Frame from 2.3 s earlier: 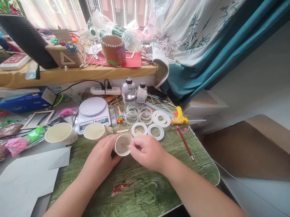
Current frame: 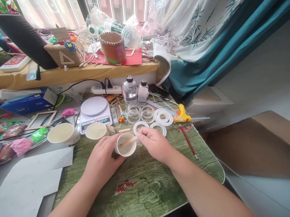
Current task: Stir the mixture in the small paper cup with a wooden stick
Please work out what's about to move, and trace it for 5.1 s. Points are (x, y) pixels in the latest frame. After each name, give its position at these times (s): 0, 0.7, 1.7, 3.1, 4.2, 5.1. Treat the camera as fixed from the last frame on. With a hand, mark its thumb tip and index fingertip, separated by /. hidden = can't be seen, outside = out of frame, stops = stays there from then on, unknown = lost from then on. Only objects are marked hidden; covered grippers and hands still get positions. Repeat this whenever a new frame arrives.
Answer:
wooden stirring stick: (130, 141) (134, 132) (131, 135) (134, 134) (134, 134) (128, 145)
right hand: (138, 135)/(145, 143) (146, 129)/(146, 138) (143, 130)/(144, 139) (146, 129)/(149, 138) (146, 129)/(149, 137) (135, 139)/(141, 146)

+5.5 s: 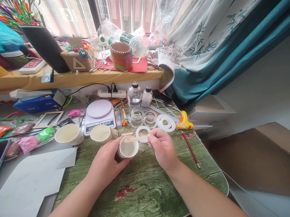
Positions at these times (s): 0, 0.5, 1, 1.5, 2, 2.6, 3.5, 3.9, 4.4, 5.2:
wooden stirring stick: (136, 139) (131, 150) (134, 149) (137, 141) (136, 147) (136, 145) (135, 144) (135, 145) (132, 145) (132, 150)
right hand: (148, 135)/(149, 144) (137, 151)/(144, 159) (138, 147)/(147, 155) (139, 143)/(144, 152) (138, 148)/(138, 153) (139, 148)/(140, 153) (139, 148)/(141, 154) (139, 148)/(143, 155) (139, 148)/(141, 154) (139, 148)/(139, 153)

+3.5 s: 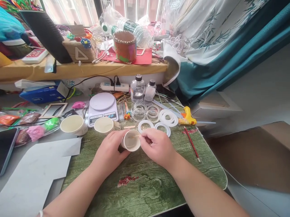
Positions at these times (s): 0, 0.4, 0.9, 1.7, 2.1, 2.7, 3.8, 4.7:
wooden stirring stick: (137, 136) (137, 137) (135, 137) (135, 141) (138, 138) (137, 135) (133, 140) (133, 142)
left hand: (128, 147)/(132, 133) (128, 147)/(131, 132) (128, 147)/(132, 133) (128, 146)/(132, 133) (129, 145)/(130, 133) (129, 145)/(130, 131) (18, 131)/(54, 127) (80, 133)/(77, 117)
right hand: (141, 140)/(143, 146) (141, 140)/(145, 146) (141, 140)/(143, 146) (141, 140)/(141, 145) (141, 140)/(142, 146) (143, 138)/(144, 144) (141, 136)/(141, 139) (139, 139)/(139, 129)

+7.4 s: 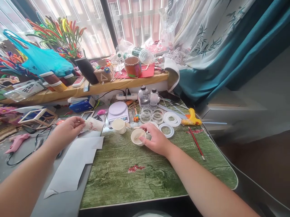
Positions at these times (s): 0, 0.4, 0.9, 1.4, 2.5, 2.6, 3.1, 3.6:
small white paper cup with mixture: (138, 137) (138, 137) (138, 137) (145, 130) (136, 139) stops
empty white paper cup: (91, 124) (93, 122) (73, 105) (129, 142) (134, 149) (133, 149) (132, 143) (130, 143)
empty white paper cup: (99, 126) (100, 125) (100, 120) stops
left hand: (86, 123)/(84, 125) (88, 125)/(86, 125) (73, 114)/(76, 108) (123, 151)/(129, 146) (140, 145)/(136, 132) (138, 145)/(136, 132) (137, 142)/(136, 129) (137, 141)/(136, 130)
right hand: (140, 139)/(139, 130) (140, 138)/(139, 130) (137, 148)/(137, 127) (141, 138)/(146, 120) (135, 147)/(137, 127) (137, 141)/(141, 131) (142, 131)/(146, 134) (139, 138)/(142, 143)

